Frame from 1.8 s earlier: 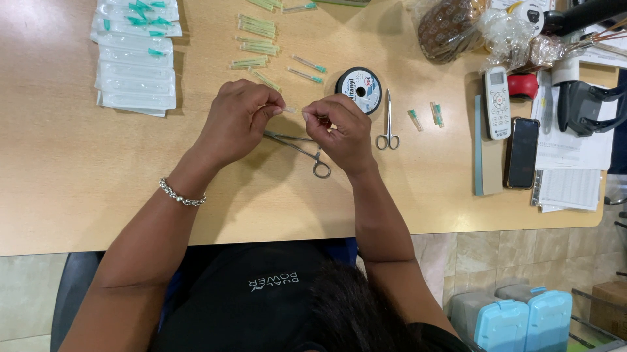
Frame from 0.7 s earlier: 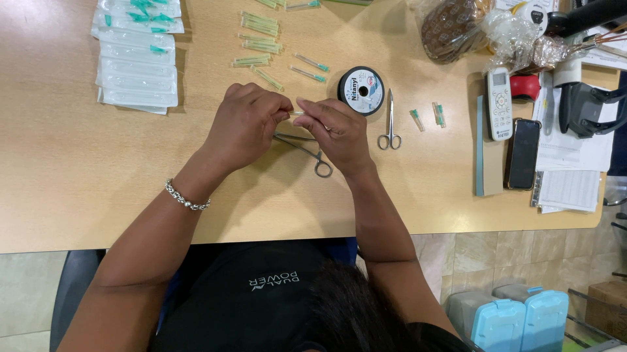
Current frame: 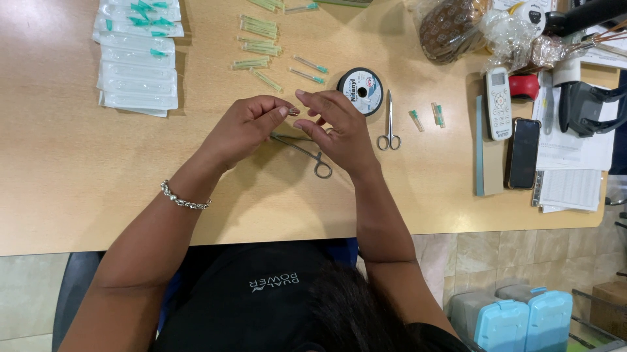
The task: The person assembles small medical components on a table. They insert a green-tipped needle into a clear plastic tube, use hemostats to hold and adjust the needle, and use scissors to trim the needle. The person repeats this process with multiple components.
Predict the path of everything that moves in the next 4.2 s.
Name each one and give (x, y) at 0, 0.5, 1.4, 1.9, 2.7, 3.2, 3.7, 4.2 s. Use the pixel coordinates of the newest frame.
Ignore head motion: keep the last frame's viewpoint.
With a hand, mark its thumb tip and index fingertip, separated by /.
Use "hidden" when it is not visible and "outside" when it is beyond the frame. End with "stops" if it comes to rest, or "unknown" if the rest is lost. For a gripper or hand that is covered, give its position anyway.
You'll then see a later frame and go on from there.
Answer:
yellowish needle in clear tube: (291, 111) (280, 117) (292, 125) (294, 122) (298, 112) stops
left hand: (284, 109)/(297, 109) (292, 121)/(290, 122) (295, 129)/(290, 130) (291, 125)/(291, 127) (290, 116)/(304, 108) (291, 115)/(304, 104) (293, 116)/(302, 102) (293, 120)/(298, 104)
right hand: (297, 120)/(299, 93) (293, 122)/(290, 110) (295, 129)/(298, 118) (296, 126)/(297, 119) (304, 112)/(312, 101) (303, 110)/(306, 100) (304, 112)/(305, 106) (309, 110)/(308, 106)

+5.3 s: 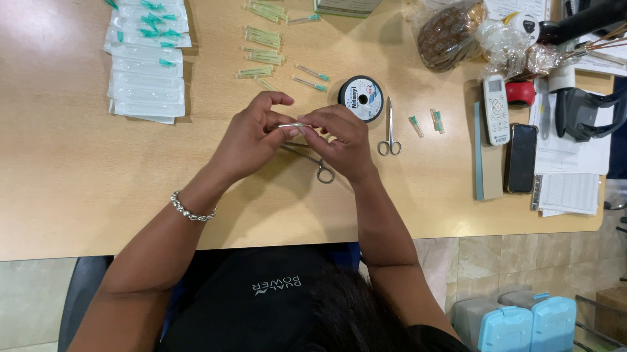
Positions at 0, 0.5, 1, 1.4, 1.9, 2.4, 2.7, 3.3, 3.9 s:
black spool of nylon line: (362, 99) (362, 99) (362, 99) (362, 99) (362, 99) (369, 97) (350, 98) (322, 102) (332, 103)
green-hub needle: (308, 19) (308, 19) (308, 23) (307, 26) (305, 108) (302, 85) stops
clear plastic needle cap: (299, 21) (299, 21) (298, 22) (298, 23) (300, 113) (315, 127) stops
yellowish needle in clear tube: (291, 125) (281, 69) (268, 22) (261, 32) hidden hidden hidden hidden hidden
yellowish needle in clear tube: (268, 86) (268, 86) (270, 91) (272, 91) (267, 76) (257, 74) stops
left hand: (295, 133)/(292, 105) (236, 95)/(235, 87) (249, 95)/(264, 84) (258, 91)/(279, 77) (267, 82)/(264, 70) (285, 103)/(282, 90) (307, 121)/(303, 98) (292, 115)/(291, 121) (266, 88)/(282, 91)
right hand: (302, 126)/(301, 119) (288, 74)/(288, 66) (276, 22)/(277, 14) (318, 25)/(317, 28) (310, 106)/(309, 100) (348, 117)/(374, 64) (321, 123)/(364, 64) (305, 130)/(351, 68) (331, 113)/(345, 87)

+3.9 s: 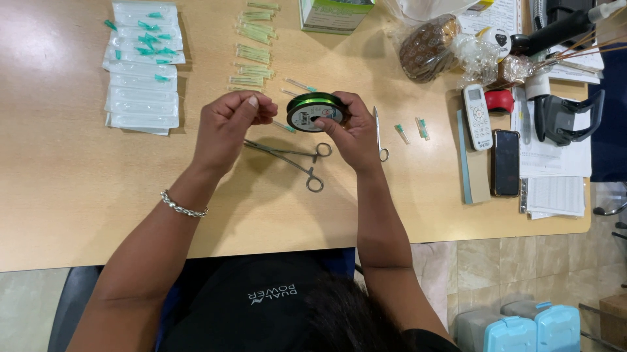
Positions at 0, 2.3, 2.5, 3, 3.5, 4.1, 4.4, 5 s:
black spool of nylon line: (316, 112) (348, 167) (350, 164) (353, 133) (346, 120) stops
small steel scissors: (378, 137) (378, 137) (378, 137) (378, 137) (378, 137) (398, 136) (370, 151) (334, 136)
left hand: (254, 100)/(269, 102) (124, 49)/(123, 23) (325, 141)/(328, 114) (319, 112)/(320, 109) stops
right hand: (318, 122)/(330, 98) (335, 144)/(334, 150) (338, 141)/(336, 145) (346, 108)/(345, 109) (382, 117)/(385, 108) (385, 153)/(390, 150) (352, 151)/(348, 157) (320, 139)/(321, 150)

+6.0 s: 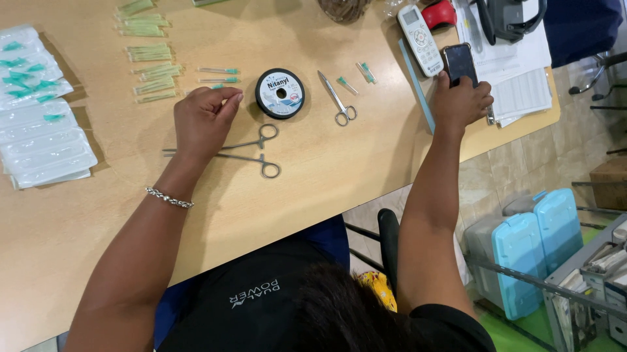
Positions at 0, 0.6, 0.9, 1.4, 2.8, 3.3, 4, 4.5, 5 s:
green-hub needle: (214, 86) hidden hidden hidden (214, 93) (224, 97) (172, 86) (216, 114) (222, 112)
clear plastic needle cap: hidden hidden hidden hidden (196, 97) (213, 102) (159, 94) (209, 115) (218, 117)
left hand: (240, 98)/(238, 94) (245, 90)/(244, 81) (228, 83)/(228, 78) (225, 83)/(221, 77) (194, 99)/(186, 90) (212, 101)/(210, 103) (153, 95)/(157, 98) (204, 113)/(201, 118) (220, 118)/(216, 111)
right hand: (445, 75)/(463, 82) (273, 83)/(266, 57) (221, 98)/(209, 73) (234, 91)/(231, 97) (259, 68)/(258, 72) (227, 101)/(224, 94) (237, 94)/(235, 93) (275, 73)/(273, 73) (228, 108)/(235, 115)

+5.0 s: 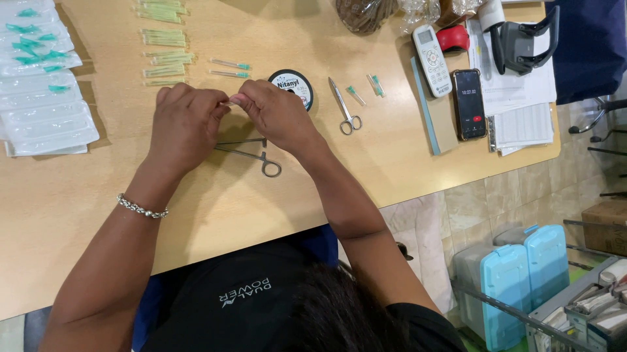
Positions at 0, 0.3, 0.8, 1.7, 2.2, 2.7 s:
green-hub needle: (227, 103) (238, 103) (231, 102) (218, 101) (185, 81) (175, 83)
clear plastic needle cap: (224, 105) (229, 107) (221, 120) stops
left hand: (226, 107)/(222, 99) (225, 109)/(228, 109) (223, 113)/(216, 99) (217, 100)/(217, 101) (195, 88)/(189, 79) (187, 87)/(181, 67)
right hand: (234, 97)/(241, 106) (245, 91)/(254, 95) (254, 87)/(269, 92) (248, 98)/(246, 95) (252, 94)/(252, 100) (239, 104)/(236, 108)

